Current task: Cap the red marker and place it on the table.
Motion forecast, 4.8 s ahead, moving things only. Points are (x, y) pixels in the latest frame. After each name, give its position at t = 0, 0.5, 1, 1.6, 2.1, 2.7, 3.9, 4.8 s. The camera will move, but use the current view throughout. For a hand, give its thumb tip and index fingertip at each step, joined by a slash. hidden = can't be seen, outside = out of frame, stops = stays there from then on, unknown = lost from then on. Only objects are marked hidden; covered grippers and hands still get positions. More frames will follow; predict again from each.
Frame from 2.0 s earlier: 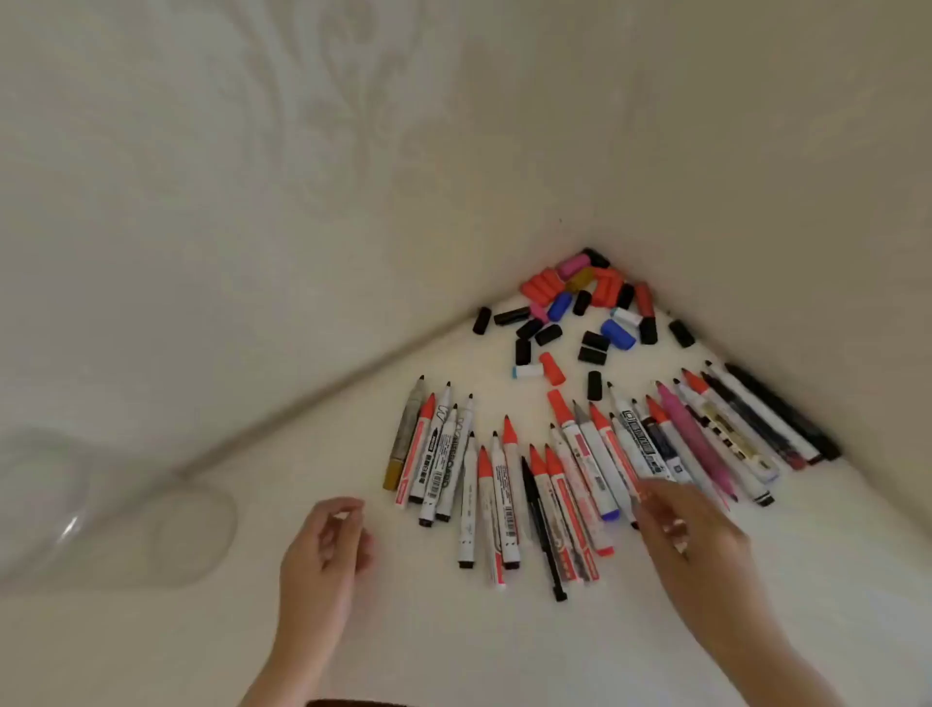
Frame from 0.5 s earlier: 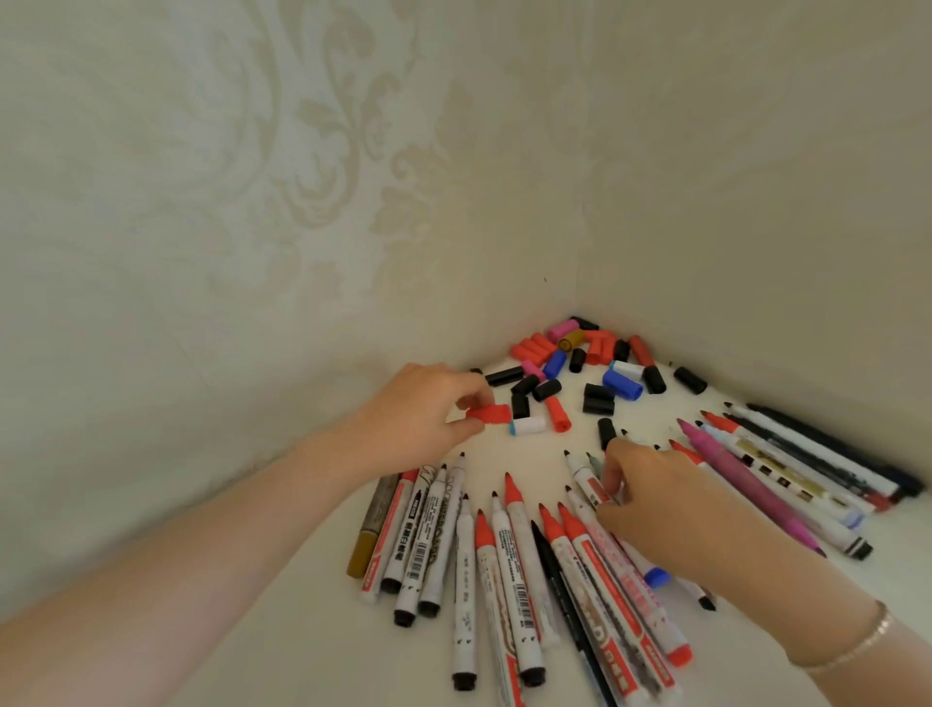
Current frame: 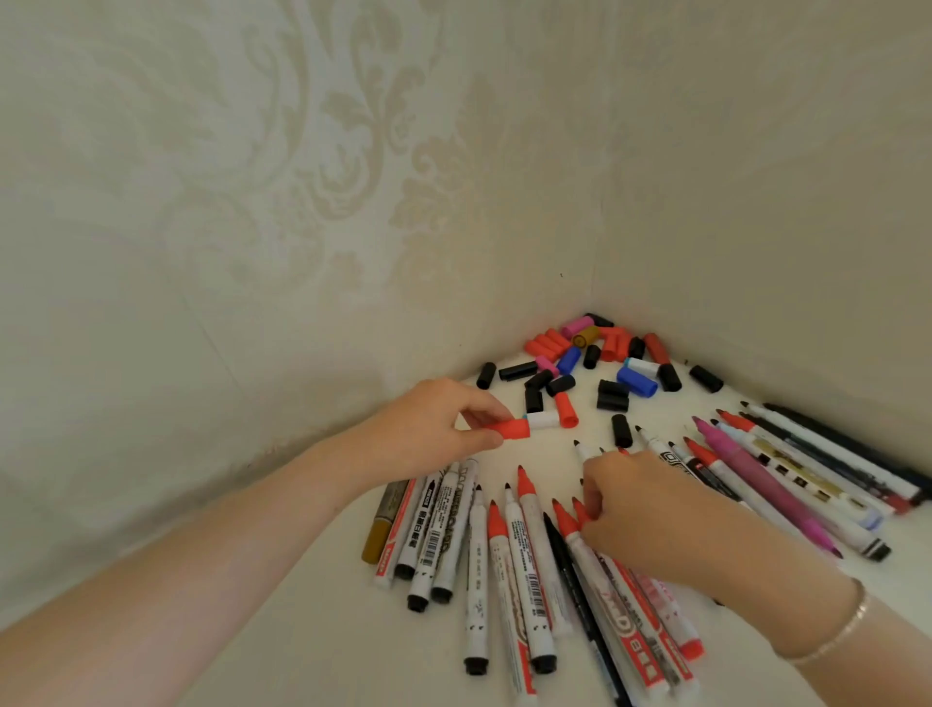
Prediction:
red whiteboard marker: (635, 598) (607, 553) (567, 488) (574, 420) (587, 408) (587, 406) (555, 392) (499, 397)
red marker cap: (510, 429) (509, 426) (494, 401) (490, 395) (509, 390) (513, 401) hidden hidden
red marker cap: (565, 410) (565, 410) (565, 410) (565, 410) (565, 410) (565, 410) (565, 410) (589, 389)
left hand: (505, 435)/(521, 419) (506, 435)/(523, 417) (492, 414)/(503, 399) (489, 409)/(503, 388) (505, 381)/(532, 399) (550, 389)/(559, 410) (516, 413)/(519, 397) (454, 386)/(451, 389)
right hand: (573, 506)/(584, 505) (558, 482)/(561, 461) (536, 463)/(546, 439) (555, 428)/(546, 406) (549, 411)/(535, 388) (545, 411)/(535, 393) (570, 393)/(552, 378) (594, 392)/(569, 389)

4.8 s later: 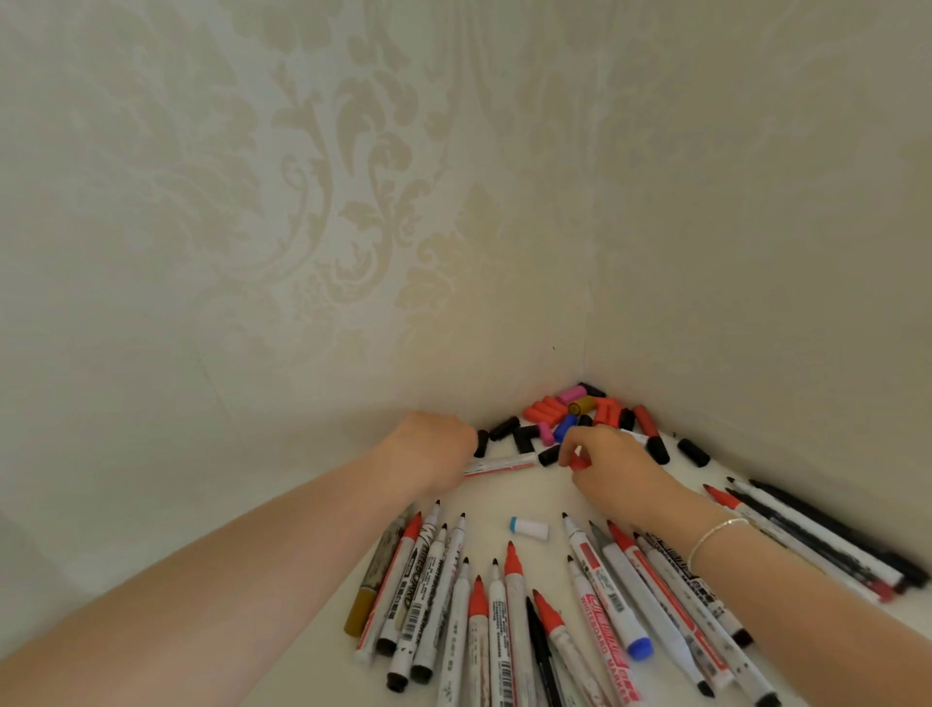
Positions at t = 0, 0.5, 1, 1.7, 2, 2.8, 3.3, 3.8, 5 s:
red whiteboard marker: (491, 466) (518, 470) stops
red whiteboard marker: (571, 653) (583, 669) (593, 683) (514, 486) (515, 484) (514, 445) (461, 458) hidden (467, 467)
red whiteboard marker: (668, 599) (668, 599) (668, 599) (668, 599) (668, 599) (668, 599) (668, 599) (675, 599) (700, 466)
red marker cap: (578, 461) (565, 447) (560, 454) (589, 411) (569, 418) (543, 410) (496, 454) (516, 462) (510, 462)
right hand: (583, 463)/(559, 459) (563, 455)/(547, 427) (556, 467)/(546, 436) (587, 407)/(600, 392) (574, 408)/(578, 397) (546, 400)/(551, 394) (599, 461)/(598, 449) (625, 541)/(621, 512) (646, 441)/(668, 452)

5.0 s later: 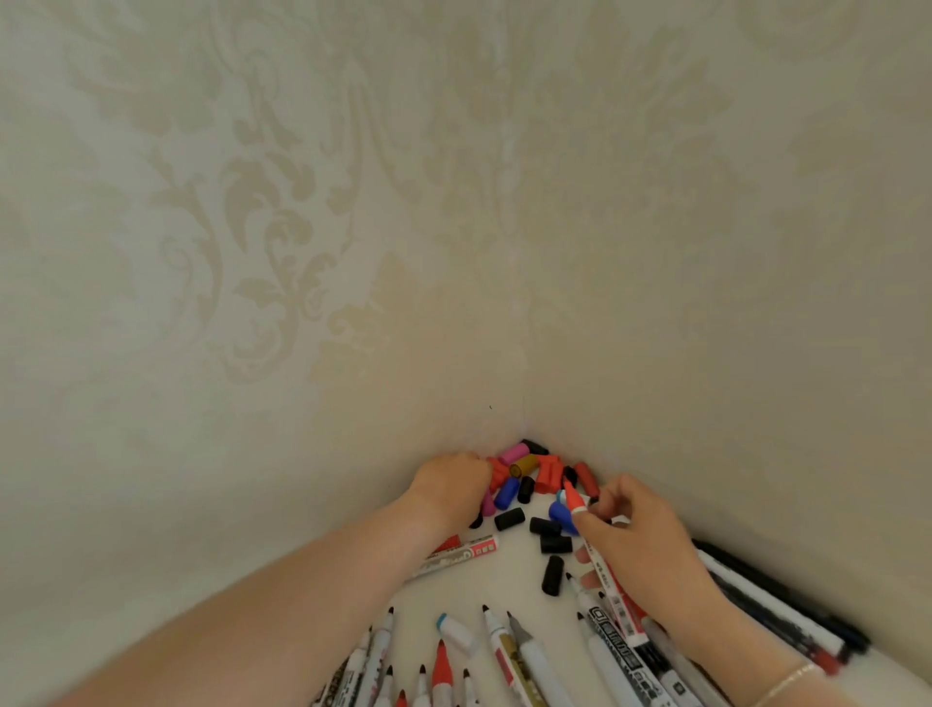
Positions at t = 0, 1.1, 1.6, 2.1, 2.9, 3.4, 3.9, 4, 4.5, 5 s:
red whiteboard marker: (604, 566) (573, 502) (534, 491) (535, 488) (521, 474) (559, 528) (609, 643) (614, 657) (603, 689) outside
red marker cap: (491, 469) (480, 426) (462, 429) (470, 469) (456, 464) (492, 517) (534, 605) (535, 620) (460, 588) (442, 608)
left hand: (466, 486)/(475, 476) (494, 420)/(500, 402) (459, 415)/(461, 418) (471, 455)/(493, 475) (495, 433)/(493, 470) (524, 493)/(518, 519) (547, 601)/(566, 608) (547, 627)/(567, 620) (481, 574)/(484, 594) (442, 598)/(457, 595)
right hand: (578, 511)/(600, 523) (547, 486)/(537, 450) (517, 493)/(495, 461) (510, 490)/(475, 476) (478, 475)/(484, 491) (505, 522)/(514, 545) (584, 626)/(574, 652) (606, 642)/(574, 659) (602, 682)/(574, 682) (574, 688)/(559, 666)

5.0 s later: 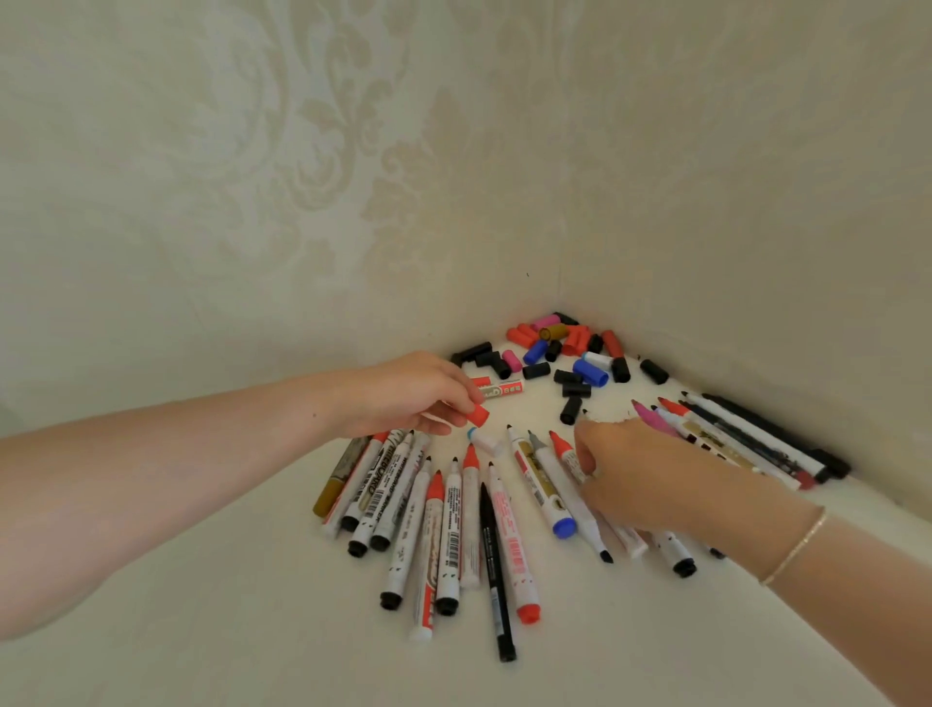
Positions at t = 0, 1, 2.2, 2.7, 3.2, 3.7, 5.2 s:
red whiteboard marker: (597, 496) hidden (588, 474) stops
red whiteboard marker: (470, 515) (482, 457) (506, 386) (512, 375) (488, 346) (512, 312) (430, 374)
red marker cap: (475, 414) (432, 374) (446, 365) (448, 365) (424, 301) (529, 257) (471, 370)
left hand: (475, 406)/(488, 406) (431, 355)/(427, 363) (447, 351)/(461, 363) (475, 349)/(477, 367) (458, 306)/(443, 308) (492, 323)/(498, 311) (448, 486)/(456, 479)
right hand: (580, 474)/(570, 458) (452, 427)/(471, 415) (470, 371)/(460, 354) (461, 363)/(464, 361) (487, 363)/(478, 339) (469, 361)/(473, 365) (532, 369)/(509, 359)

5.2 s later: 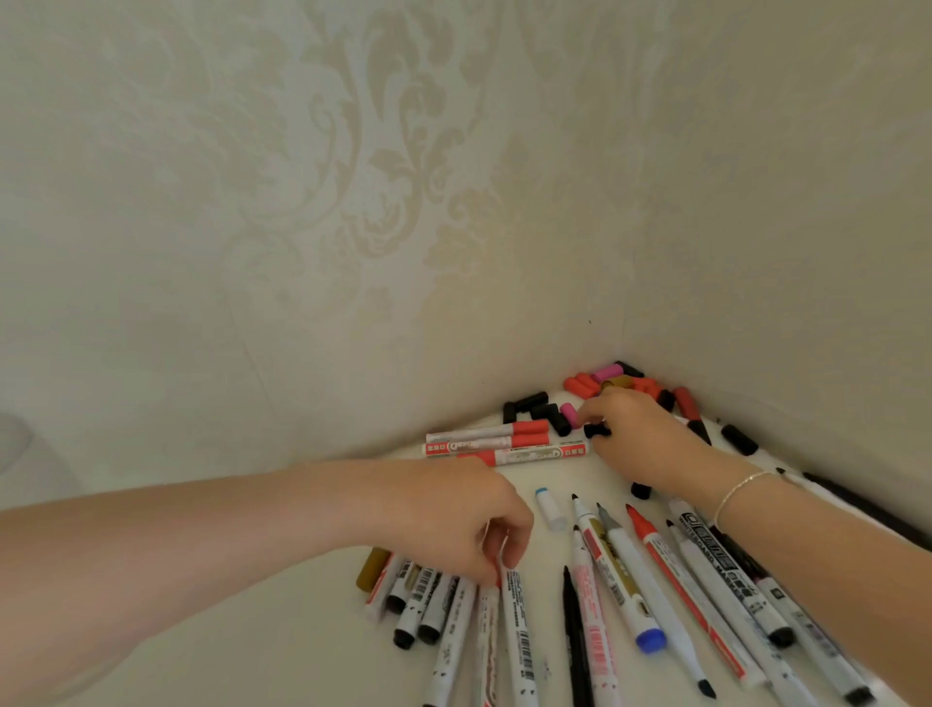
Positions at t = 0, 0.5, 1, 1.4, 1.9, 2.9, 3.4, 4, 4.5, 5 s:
red whiteboard marker: (488, 634) (498, 612) (524, 499) (499, 399) (495, 368) (499, 405) (486, 398) (476, 411) (488, 420) (497, 419)
red marker cap: hidden (593, 383) (570, 376) (566, 320) (558, 314) (544, 378) (527, 395) (511, 405) (525, 417) (533, 415)
red marker cap: (578, 388) (578, 388) (578, 388) (578, 388) (578, 388) (578, 388) (578, 388) (578, 388) (575, 382) (577, 358)
left hand: (509, 571)/(517, 561) (465, 597)/(478, 609) (518, 470)/(515, 464) (516, 380)/(498, 372) (516, 355)/(521, 342) (540, 377)/(543, 400) (490, 395)/(485, 384) (467, 404)/(483, 392) (491, 409)/(495, 399) (504, 397)/(504, 396)
right hand: (597, 427)/(569, 413) (604, 394)/(590, 386) (578, 376)/(578, 378) (563, 322)/(559, 321) (572, 309)/(553, 301) (550, 363)/(545, 366) (627, 382)/(605, 373) (620, 373)/(604, 375) (587, 376)/(579, 368) (574, 360)/(578, 352)

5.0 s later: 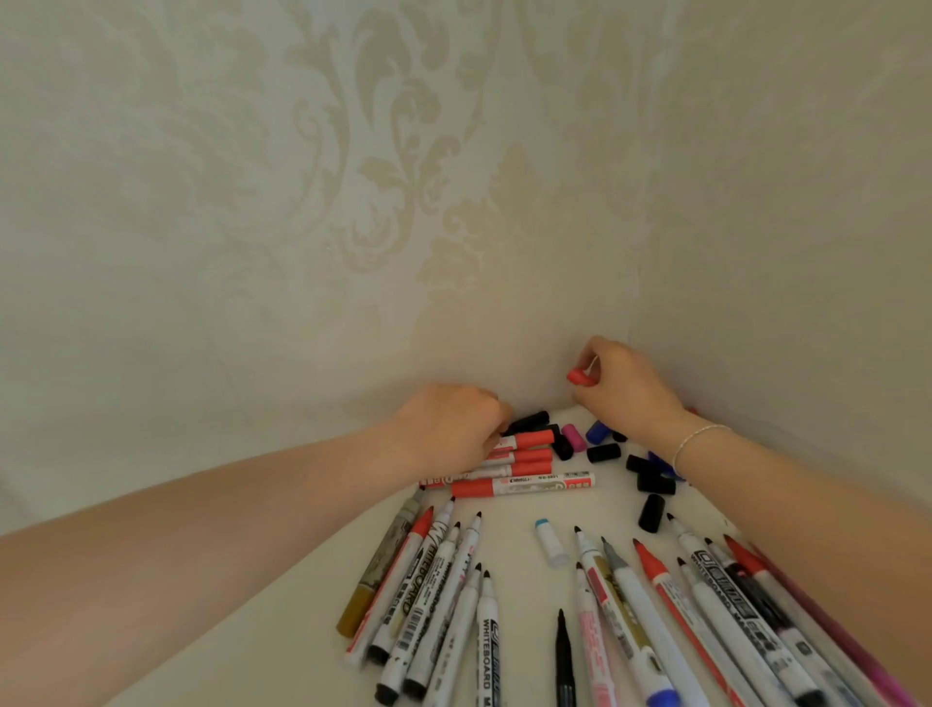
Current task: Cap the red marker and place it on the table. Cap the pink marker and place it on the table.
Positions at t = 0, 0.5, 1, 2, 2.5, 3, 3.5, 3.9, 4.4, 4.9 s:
red whiteboard marker: (695, 624) (720, 665) (705, 645) (507, 368) (567, 427) (547, 431) (544, 442) (496, 443) (500, 443) hidden
red marker cap: (581, 378) (619, 398) (677, 436) (617, 415) (632, 402) (608, 396) (607, 436) (541, 440) (550, 441) hidden
left hand: (503, 420)/(503, 418) (684, 571)/(711, 568) (656, 570)/(672, 580) (540, 372)/(452, 324) (587, 422)/(588, 423) (594, 391)/(594, 429) (578, 436)/(564, 451) (512, 446)/(510, 430) (519, 440)/(528, 422) (571, 394)/(584, 380)
right hand: (577, 380)/(582, 371) (621, 389)/(606, 384) (664, 421)/(646, 414) (602, 401)/(590, 393) (619, 383)/(608, 377) (595, 367)/(582, 370) (638, 380)/(622, 387) (718, 429)/(701, 435) (778, 554)/(811, 542) (708, 526)/(745, 518)

